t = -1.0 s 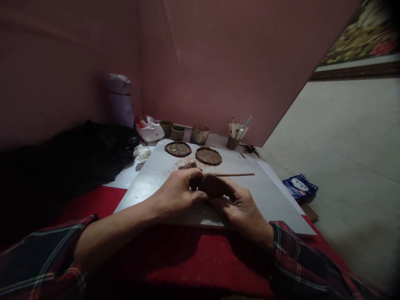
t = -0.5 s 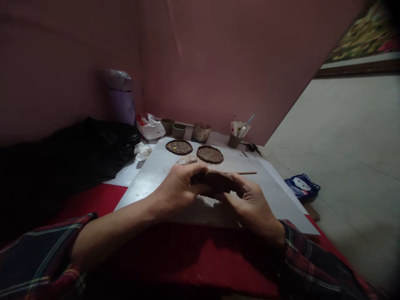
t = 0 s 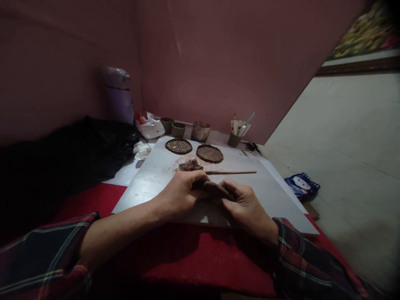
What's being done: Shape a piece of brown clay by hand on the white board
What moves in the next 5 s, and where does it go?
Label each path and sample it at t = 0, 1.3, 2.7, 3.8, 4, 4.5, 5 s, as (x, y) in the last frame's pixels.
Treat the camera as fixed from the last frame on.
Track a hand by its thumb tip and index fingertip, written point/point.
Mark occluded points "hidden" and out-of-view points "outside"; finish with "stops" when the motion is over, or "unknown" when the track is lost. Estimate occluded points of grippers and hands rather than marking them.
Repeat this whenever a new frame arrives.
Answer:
flat brown clay slab: (212, 190) (210, 178) (231, 241) (216, 188) (220, 188) (225, 189) (225, 190)
left hand: (211, 193)/(211, 193) (215, 188)/(216, 186) (249, 241)/(230, 210) (215, 190)/(222, 185) (216, 189)/(221, 187) (222, 189)/(220, 192) (218, 192)/(220, 193)
right hand: (216, 197)/(216, 200) (217, 193)/(210, 187) (262, 254)/(238, 222) (226, 190)/(219, 183) (225, 187)/(221, 187) (227, 191)/(225, 188) (228, 190)/(226, 194)

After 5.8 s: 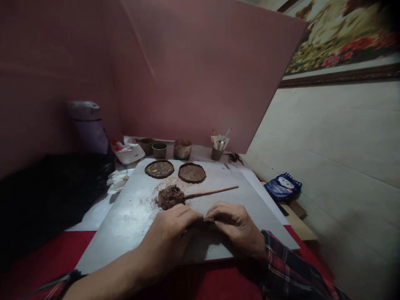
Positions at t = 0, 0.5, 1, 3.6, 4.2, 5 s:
flat brown clay slab: (206, 222) (206, 240) (203, 241) (193, 248) stops
long wooden clay tool: (211, 193) (211, 193) (211, 193) (203, 194) (225, 238) (226, 240)
left hand: (196, 224)/(203, 224) (208, 251)/(209, 252) (195, 242)/(203, 230) (192, 233)/(206, 209) (188, 217)/(194, 220) (184, 206)/(188, 200)
right hand: (209, 223)/(206, 226) (213, 219)/(206, 219) (213, 215)/(207, 217) (218, 212)/(197, 204) (247, 247)/(234, 246) (242, 247)/(232, 251)

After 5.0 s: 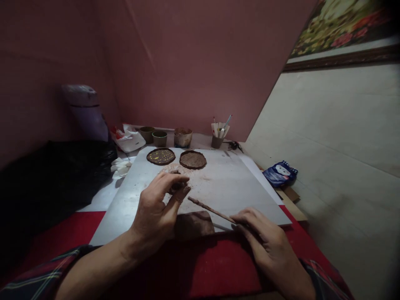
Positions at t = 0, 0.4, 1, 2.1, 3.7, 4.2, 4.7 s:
long wooden clay tool: (225, 217) (231, 227) (236, 239) (243, 246) (240, 245) (244, 244) (257, 239)
left hand: (187, 187)/(190, 182) (186, 185)/(188, 179) (188, 187)/(191, 181) (190, 191)/(194, 188) (190, 193)/(196, 195) stops
right hand: (240, 222)/(230, 226) (255, 239)/(239, 231) (262, 253)/(244, 243) (269, 266)/(249, 249) (263, 269)/(241, 248) (262, 267)/(243, 246) (283, 263)/(260, 241)

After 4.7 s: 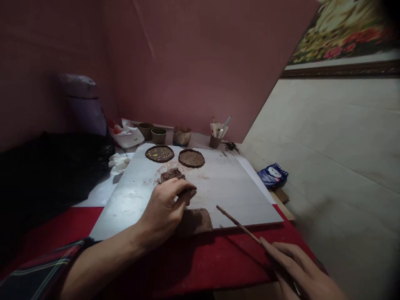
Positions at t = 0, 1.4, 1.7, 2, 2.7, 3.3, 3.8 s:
flat brown clay slab: (194, 222) (194, 222) (204, 224) (207, 222) (206, 204) (205, 201) (211, 206)
long wooden clay tool: (253, 236) (204, 177) (206, 177) (205, 178) (212, 182) stops
left hand: (193, 191)/(196, 193) (200, 236)/(207, 209) (197, 237)/(200, 221) (204, 222)/(199, 220) (204, 193)/(197, 206) (203, 196)/(201, 198) (188, 194)/(204, 195)
right hand: (277, 258)/(256, 238) (212, 176)/(207, 172) (213, 178)/(207, 176) (209, 182)/(204, 181) (204, 191)/(202, 198) (204, 192)/(203, 196) (216, 183)/(204, 205)

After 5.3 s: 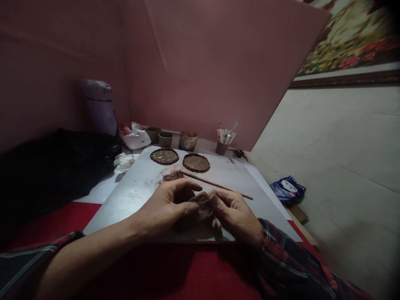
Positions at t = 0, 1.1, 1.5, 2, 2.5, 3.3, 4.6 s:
flat brown clay slab: (200, 210) (193, 209) (193, 214) (197, 212) (198, 214) (195, 215) (194, 216)
left hand: (206, 206)/(204, 193) (205, 195)/(203, 195) (204, 193)/(199, 200) (206, 195)/(204, 197) (205, 198)/(199, 203) (204, 196)/(197, 204) (203, 196)/(196, 203)
right hand: (206, 196)/(204, 210) (206, 196)/(206, 207) (208, 198)/(203, 204) (204, 201)/(205, 213) (197, 211)/(198, 210) (194, 211)/(197, 213) (194, 212)/(198, 214)

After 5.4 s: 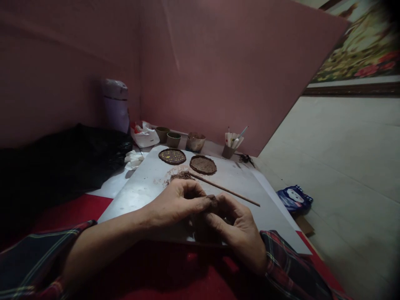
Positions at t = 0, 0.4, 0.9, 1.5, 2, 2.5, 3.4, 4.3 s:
flat brown clay slab: (204, 217) (204, 217) (204, 216) (209, 212) (211, 211) (204, 216) (203, 216) (203, 213)
left hand: (218, 203)/(204, 206) (218, 200)/(203, 205) (213, 194)/(207, 204) (217, 200)/(206, 205) (213, 197)/(208, 205) (213, 197)/(207, 202) (210, 197)/(206, 204) (209, 199)/(210, 199)
right hand: (205, 212)/(205, 213) (202, 213)/(204, 215) (204, 212)/(206, 213) (210, 204)/(209, 201) (212, 202)/(211, 200) (202, 209)/(205, 211) (202, 210)/(204, 212) (204, 208)/(206, 209)

